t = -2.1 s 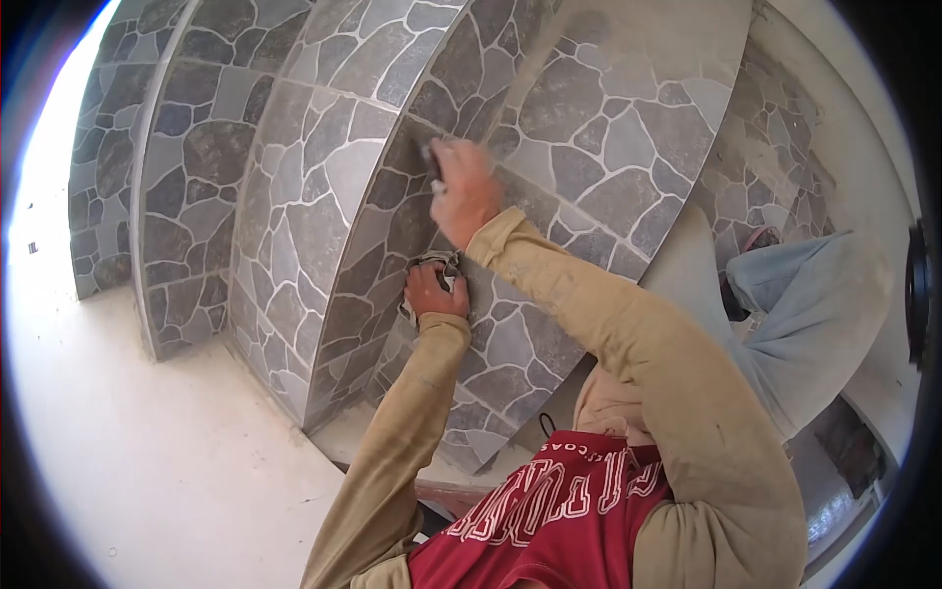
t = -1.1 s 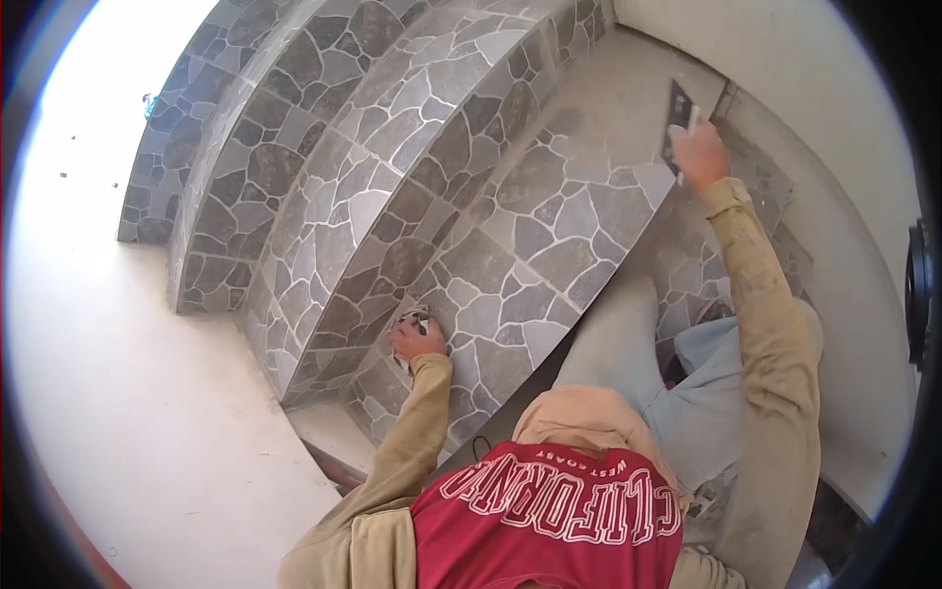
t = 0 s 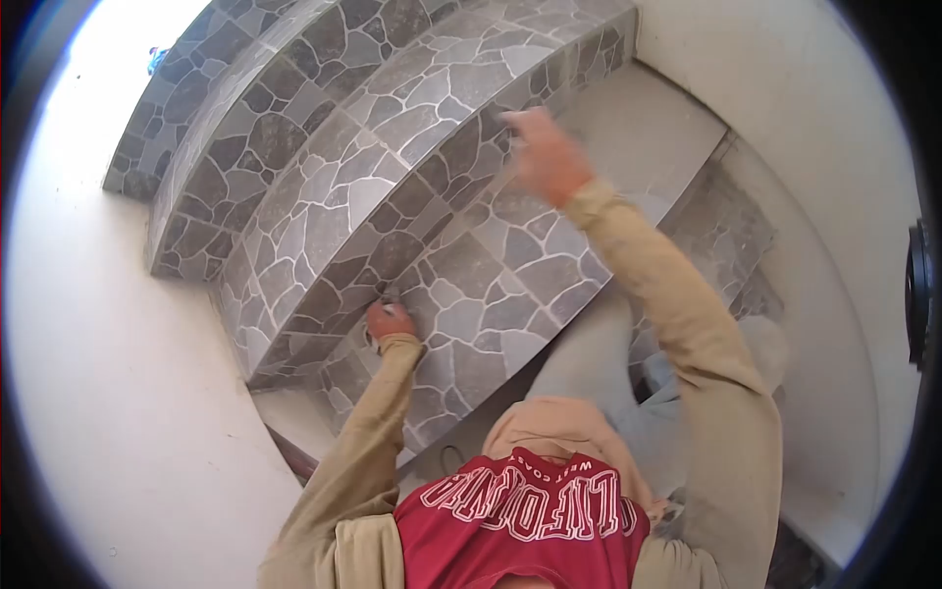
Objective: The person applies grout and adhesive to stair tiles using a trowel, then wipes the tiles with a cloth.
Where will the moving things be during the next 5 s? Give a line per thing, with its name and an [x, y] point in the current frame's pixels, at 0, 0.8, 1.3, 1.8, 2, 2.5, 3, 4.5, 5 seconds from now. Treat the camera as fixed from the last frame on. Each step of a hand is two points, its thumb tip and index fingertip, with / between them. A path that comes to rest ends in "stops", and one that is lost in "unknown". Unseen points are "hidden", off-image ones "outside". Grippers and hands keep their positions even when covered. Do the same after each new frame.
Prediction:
black scraper trowel with white grip: [505, 121] [750, 153] [714, 157] [691, 163] [731, 177] [735, 163] [761, 181] [779, 192] [764, 185]
black and white striped cloth: [384, 311] [587, 153] [353, 356] [552, 163] [541, 175] [597, 166] [405, 418] [415, 294] [495, 202]
left hand: [387, 306]/[377, 306] [561, 152]/[545, 137] [373, 336]/[361, 330] [541, 179]/[544, 168] [532, 193]/[543, 180] [581, 180]/[594, 169] [397, 392]/[386, 382] [440, 303]/[425, 287] [516, 203]/[501, 185]
right hand: [523, 145]/[515, 122] [745, 161]/[749, 150] [714, 171]/[718, 157] [699, 178]/[701, 159] [734, 189]/[736, 171] [740, 182]/[740, 164] [766, 192]/[766, 179] [780, 202]/[784, 190] [764, 198]/[767, 182]

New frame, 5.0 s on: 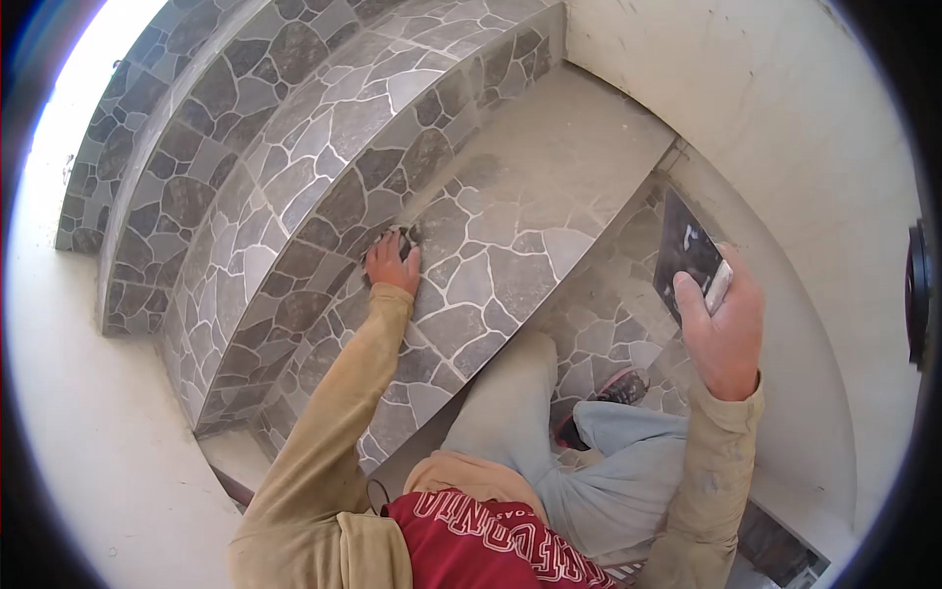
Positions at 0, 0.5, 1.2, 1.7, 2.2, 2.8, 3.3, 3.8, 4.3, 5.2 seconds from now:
black scraper trowel with white grip: [689, 256] [667, 222] [715, 241] [728, 250] [700, 251] [714, 212] [631, 238] [434, 264] [421, 198] [429, 242]
black and white striped cloth: [393, 250] [507, 185] [633, 219] [403, 250] [452, 182] [670, 252] [353, 301] [355, 294] stops
left hand: [415, 249]/[399, 231] [497, 198]/[493, 181] [647, 232]/[639, 208] [423, 264]/[413, 239] [469, 186]/[455, 169] [669, 256]/[672, 228] [369, 298]/[357, 284] [362, 309]/[351, 293] stops
right hand: [687, 275]/[696, 251] [675, 242]/[682, 220] [717, 256]/[728, 247] [733, 262]/[738, 259] [705, 273]/[712, 265] [713, 225]/[722, 224] [623, 236]/[632, 236] [436, 273]/[429, 266] [429, 209]/[421, 206] [436, 240]/[428, 236]

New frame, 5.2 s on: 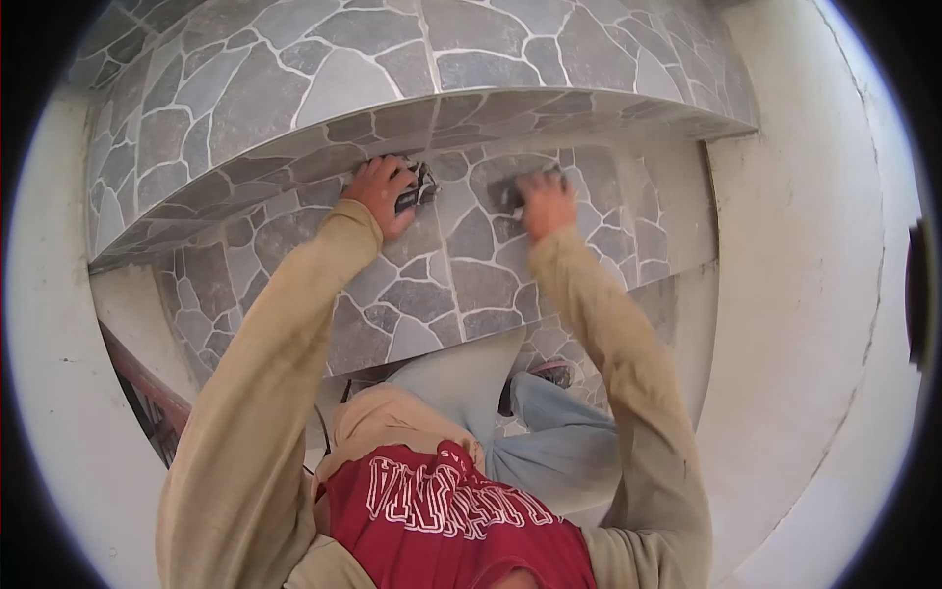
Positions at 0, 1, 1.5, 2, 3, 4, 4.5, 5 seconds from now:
black scraper trowel with white grip: [518, 191] [578, 276] [673, 355] [606, 338] [672, 329] [635, 325] [483, 197] [492, 193]
black and white striped cloth: [414, 186] [412, 190] [397, 198] [397, 198] [397, 198] [591, 128] hidden hidden
left hand: [406, 209]/[411, 183] [411, 206]/[414, 180] [501, 413]/[528, 393] [429, 430]/[420, 414] [510, 108]/[558, 59] [566, 129]/[589, 106] outside unknown
right hand: [528, 197]/[520, 185] [576, 292]/[572, 276] [671, 361]/[681, 343] [602, 346]/[610, 326] [678, 321]/[672, 327] [644, 311]/[646, 313] [499, 183]/[503, 192] unknown

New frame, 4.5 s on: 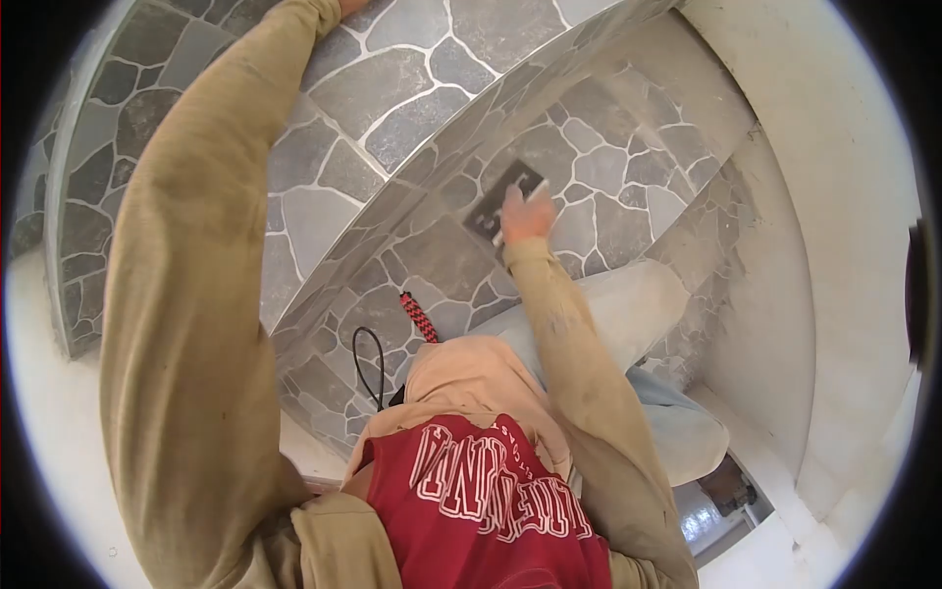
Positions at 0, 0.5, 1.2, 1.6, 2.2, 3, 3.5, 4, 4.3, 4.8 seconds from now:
black scraper trowel with white grip: [503, 202] [508, 195] [515, 184] [534, 152] [579, 105] [480, 182] [474, 201] [468, 221] [459, 226] [494, 162]

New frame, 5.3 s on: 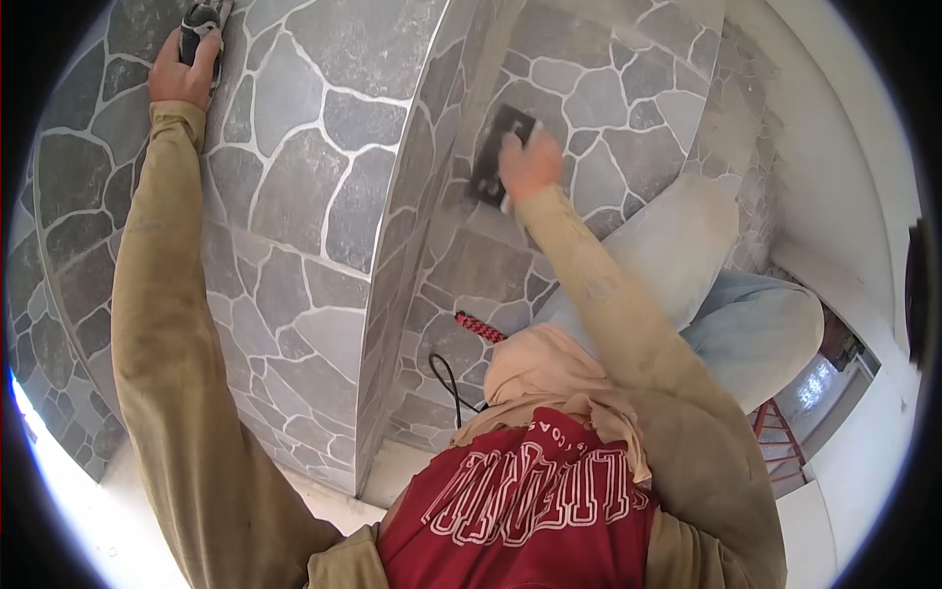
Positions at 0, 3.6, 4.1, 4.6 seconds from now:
black scraper trowel with white grip: [500, 156] hidden [521, 106] [501, 149]
black and white striped cloth: [203, 29] hidden hidden [206, 61]

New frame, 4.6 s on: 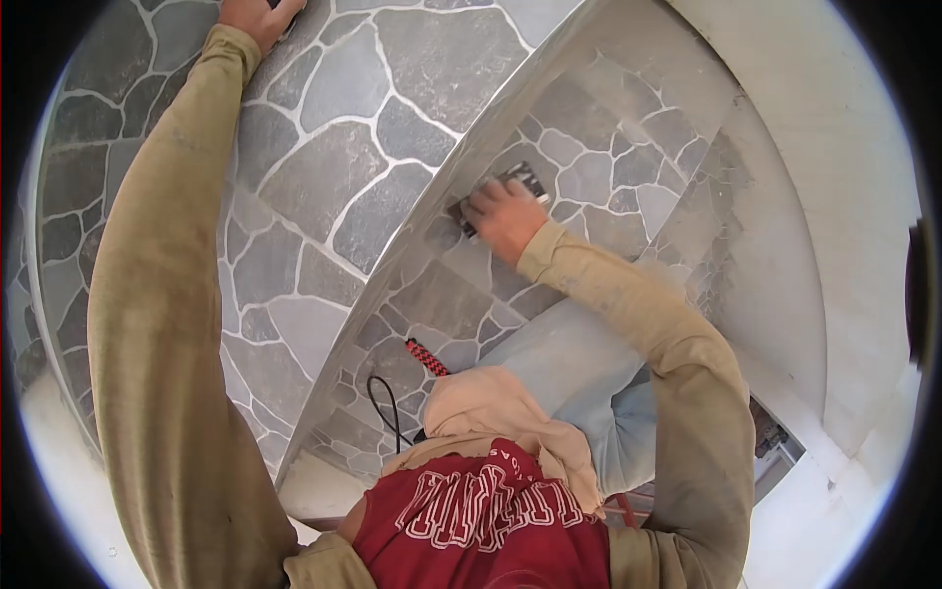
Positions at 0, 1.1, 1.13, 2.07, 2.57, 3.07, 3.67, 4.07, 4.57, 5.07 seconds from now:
black scraper trowel with white grip: [497, 199] [530, 181] [535, 178] hidden hidden [468, 245] [505, 183] [511, 178] [503, 181] [499, 187]
right hand: [493, 206]/[485, 192] [521, 168]/[532, 157] [524, 165]/[536, 154] unknown

